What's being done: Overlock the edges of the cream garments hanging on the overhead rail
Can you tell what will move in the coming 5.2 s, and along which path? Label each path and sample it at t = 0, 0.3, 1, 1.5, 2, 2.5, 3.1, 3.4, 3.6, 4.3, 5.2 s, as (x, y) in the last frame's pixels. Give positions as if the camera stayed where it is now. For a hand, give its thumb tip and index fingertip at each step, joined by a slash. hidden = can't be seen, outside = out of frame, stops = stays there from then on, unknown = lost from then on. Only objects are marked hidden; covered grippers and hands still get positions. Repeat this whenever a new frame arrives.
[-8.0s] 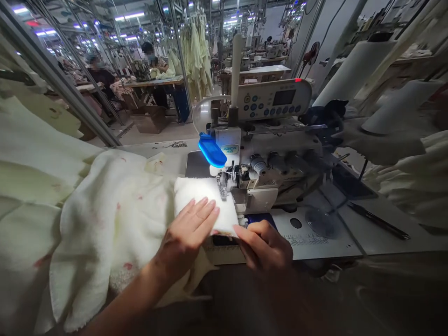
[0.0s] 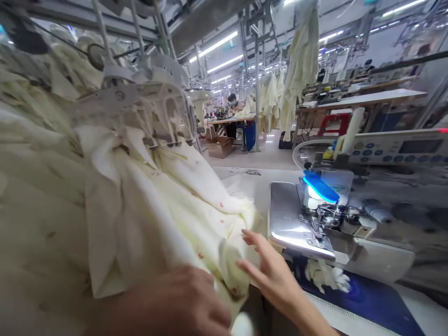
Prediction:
cream fleece garment: (154, 219) (162, 216) (207, 214) (231, 215) (236, 215) (248, 219) (241, 226) (239, 227) (236, 226) (240, 219) (193, 195)
right hand: (243, 257)/(242, 237) (225, 255)/(228, 251) (344, 240)/(343, 240) (339, 266)/(333, 275) (335, 262)/(326, 257) (336, 275)/(341, 254) (337, 316)/(338, 332) (354, 318)/(340, 312) (365, 322)/(349, 302) (354, 266)/(342, 259) unknown

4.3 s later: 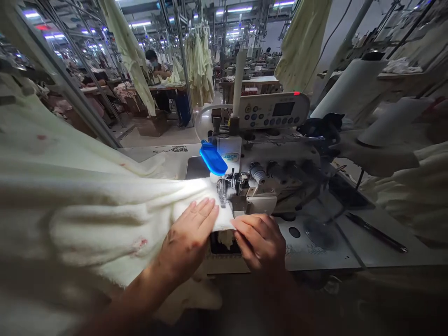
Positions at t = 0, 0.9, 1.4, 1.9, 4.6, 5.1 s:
cream fleece garment: (112, 229) (79, 197) (88, 215) stops
left hand: (203, 226)/(220, 209) (214, 178)/(214, 167) unknown

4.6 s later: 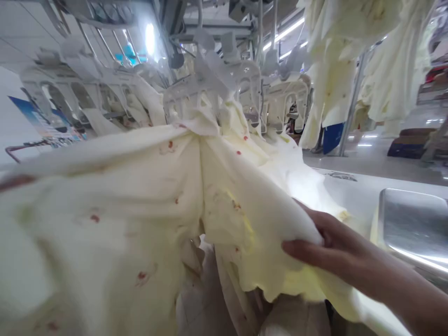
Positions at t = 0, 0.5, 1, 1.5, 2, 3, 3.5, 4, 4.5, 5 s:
cream fleece garment: (189, 205) (211, 205) (226, 205) (236, 196) (260, 191) (319, 204) (330, 216) (324, 215) (335, 212) (334, 215)

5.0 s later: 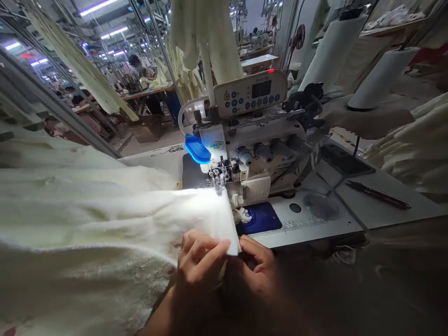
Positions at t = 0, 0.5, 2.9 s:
cream fleece garment: (112, 238) (118, 239) (108, 188)
right hand: (230, 254)/(239, 270) (243, 248)/(234, 246) unknown

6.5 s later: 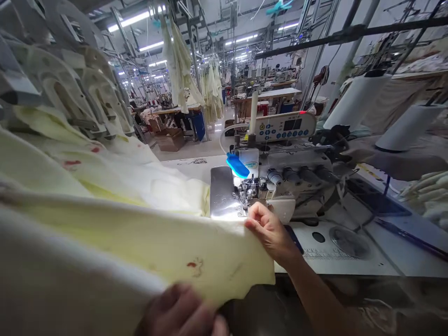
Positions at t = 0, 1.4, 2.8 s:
cream fleece garment: (133, 252) (163, 228) (168, 239)
left hand: (215, 326)/(225, 318) (238, 206)/(233, 211) (250, 268)/(256, 263)
right hand: (244, 218)/(254, 225) (255, 223)/(249, 214) (274, 255)/(266, 250)

